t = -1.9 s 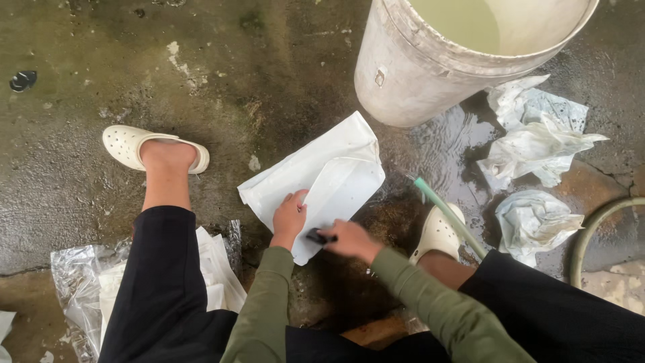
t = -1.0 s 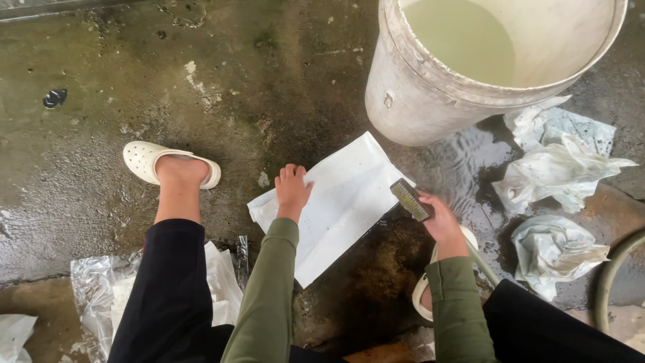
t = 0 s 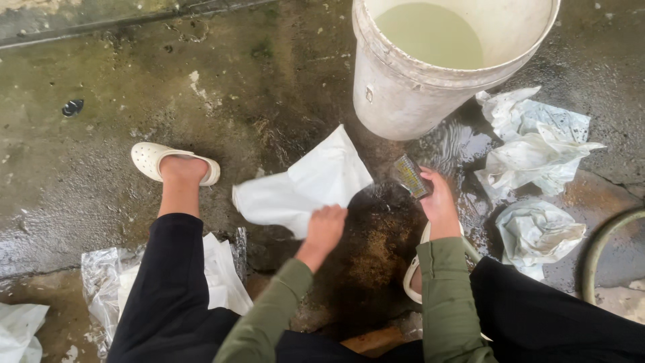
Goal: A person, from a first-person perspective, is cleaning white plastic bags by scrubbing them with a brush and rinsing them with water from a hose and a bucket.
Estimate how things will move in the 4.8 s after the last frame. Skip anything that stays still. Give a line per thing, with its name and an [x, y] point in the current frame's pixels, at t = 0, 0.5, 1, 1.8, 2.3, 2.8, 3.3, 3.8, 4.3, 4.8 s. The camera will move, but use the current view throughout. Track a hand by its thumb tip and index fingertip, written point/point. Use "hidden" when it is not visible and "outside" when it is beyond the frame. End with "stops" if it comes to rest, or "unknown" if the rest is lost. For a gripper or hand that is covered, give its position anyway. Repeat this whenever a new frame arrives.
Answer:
flat white plastic bag: [310, 187] [327, 212] [339, 210] [341, 198] [347, 182] [332, 221] [337, 220] [338, 215] stops
black scrub brush: [410, 176] [363, 182] [384, 182] [381, 180] [380, 180] [380, 172] [356, 183] [334, 190] [333, 186] [339, 205]
green water hose: [471, 250] [449, 224] stops
left hand: [340, 216]/[341, 218] [305, 223]/[282, 207] [307, 206]/[300, 201] [263, 178]/[288, 173] [338, 203]/[322, 202] [331, 287]/[314, 297] [321, 249]/[300, 227] stops
right hand: [424, 174]/[417, 167] [358, 189]/[369, 177] [379, 187]/[389, 179] [377, 191]/[388, 177] [376, 190]/[388, 177] [380, 187]/[390, 170] [360, 192]/[360, 184] [343, 205]/[340, 190] [338, 201]/[339, 186] [344, 222]/[343, 202]

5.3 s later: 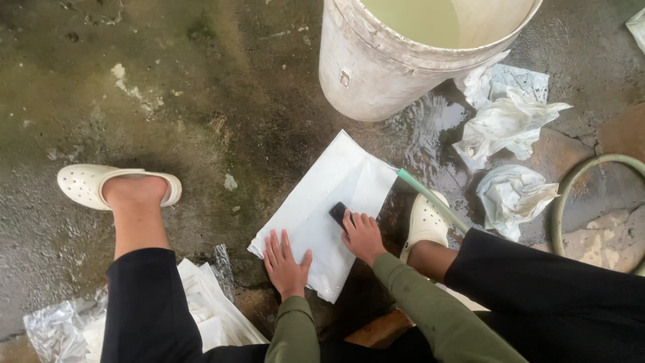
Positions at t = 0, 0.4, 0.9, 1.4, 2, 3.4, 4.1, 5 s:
flat white plastic bag: [324, 210] [324, 212] [325, 212] [328, 208] [318, 203] [322, 197] [318, 199] [316, 202]
black scrub brush: [341, 215] [361, 184] [364, 182] [365, 183] [308, 259] [297, 215] [294, 211] [387, 195]
left hand: [311, 250]/[285, 231] [311, 249]/[285, 231] [309, 230]/[294, 213] [301, 211]/[293, 191] [283, 231]/[279, 208] [307, 252]/[277, 209] [309, 259]/[276, 212] [313, 224]/[312, 229]
right hand: [344, 232]/[345, 212] [355, 202]/[366, 186] [367, 200]/[370, 182] [370, 200]/[371, 181] [316, 271]/[309, 256] [306, 231]/[303, 211] [302, 225]/[298, 206] [386, 202]/[391, 190]

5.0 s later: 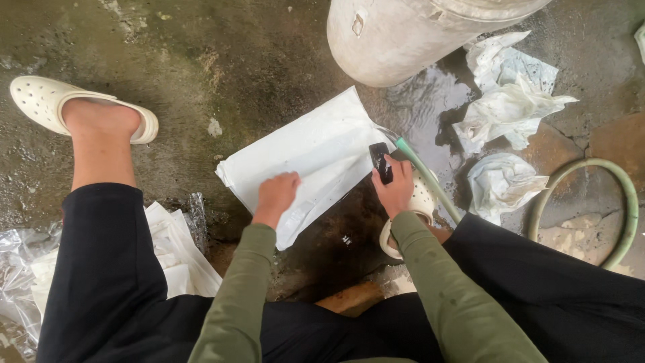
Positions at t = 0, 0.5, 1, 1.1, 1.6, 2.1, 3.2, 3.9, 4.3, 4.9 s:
flat white plastic bag: [304, 161] [292, 160] [291, 159] [289, 159] [297, 157] [312, 151] [309, 152] [311, 156] stops
black scrub brush: [381, 161] [350, 158] [325, 156] [335, 146] [337, 140] [299, 185] [315, 183] [312, 150] [315, 148] [264, 195]
left hand: [298, 184]/[296, 189] [275, 170]/[272, 174] [276, 185]/[266, 178] [269, 186]/[264, 180] [278, 181]/[274, 177] [282, 190]/[276, 182] [272, 188]/[274, 182] [285, 195]/[283, 193] [241, 191]/[236, 177] [235, 196]/[213, 186]
right hand: [378, 169]/[385, 157] [351, 170]/[354, 158] [327, 170]/[328, 159] [334, 163]/[341, 149] [341, 154]/[339, 139] [303, 202]/[299, 188] [313, 196]/[316, 183] [311, 164]/[316, 154] [322, 167]/[322, 151] [272, 210]/[267, 197]

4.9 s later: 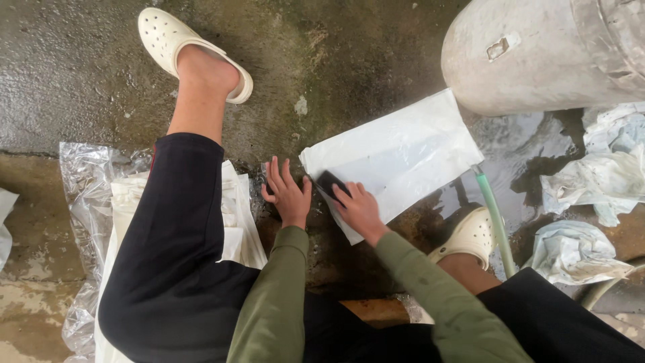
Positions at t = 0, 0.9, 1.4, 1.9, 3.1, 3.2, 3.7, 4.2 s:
flat white plastic bag: [393, 161] [392, 166] [389, 165] [376, 165] [435, 141] [454, 129] [587, 126] [516, 101]
black scrub brush: [332, 186] [401, 191] hidden hidden hidden [444, 208] stops
left hand: [303, 177]/[287, 162] [317, 172]/[312, 175] [332, 178]/[303, 166] [307, 179]/[294, 161] [355, 168]/[338, 144] [376, 158]/[361, 127] [498, 136]/[496, 85] [414, 136]/[409, 43]
right hand: [333, 201]/[333, 187] [393, 205]/[405, 194] [409, 201]/[424, 190] [464, 152]/[471, 129] [490, 91]/[484, 102] [536, 83]/[518, 85] outside outside

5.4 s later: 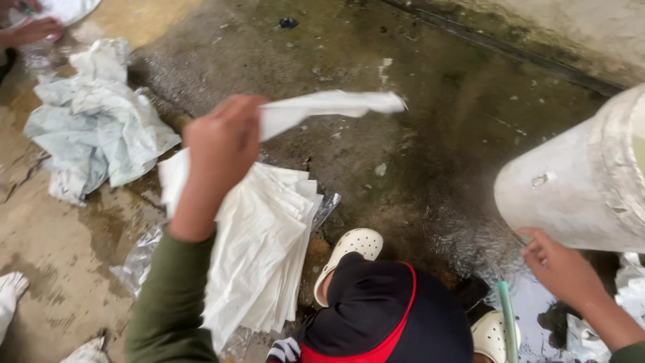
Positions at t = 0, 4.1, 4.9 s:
flat white plastic bag: [317, 107] [209, 251] hidden
left hand: [249, 116]/[267, 103] [275, 146]/[273, 138] [588, 274]/[566, 257]
right hand: [524, 254]/[519, 232] [575, 291]/[574, 282] outside

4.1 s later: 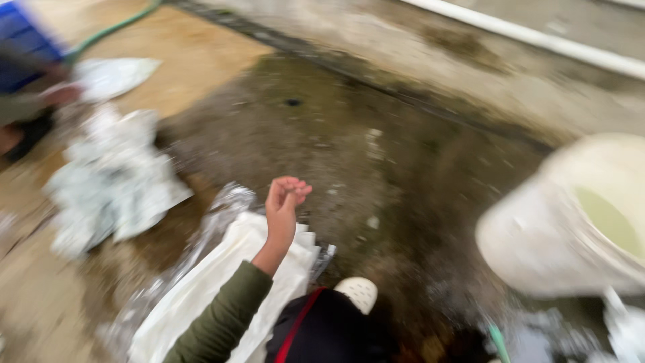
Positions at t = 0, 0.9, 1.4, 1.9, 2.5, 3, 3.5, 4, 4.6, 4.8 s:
crumpled white plastic bag: hidden outside outside outside [581, 325] [516, 305] [502, 285] [517, 312] [534, 329] [545, 323]
left hand: [296, 192]/[295, 186] [576, 320]/[554, 306] unknown
right hand: [580, 360]/[579, 351] outside outside outside outside [604, 324]/[606, 311] [586, 303]/[564, 286] [590, 343]/[555, 300] outside/[575, 336] [593, 358]/[623, 356]

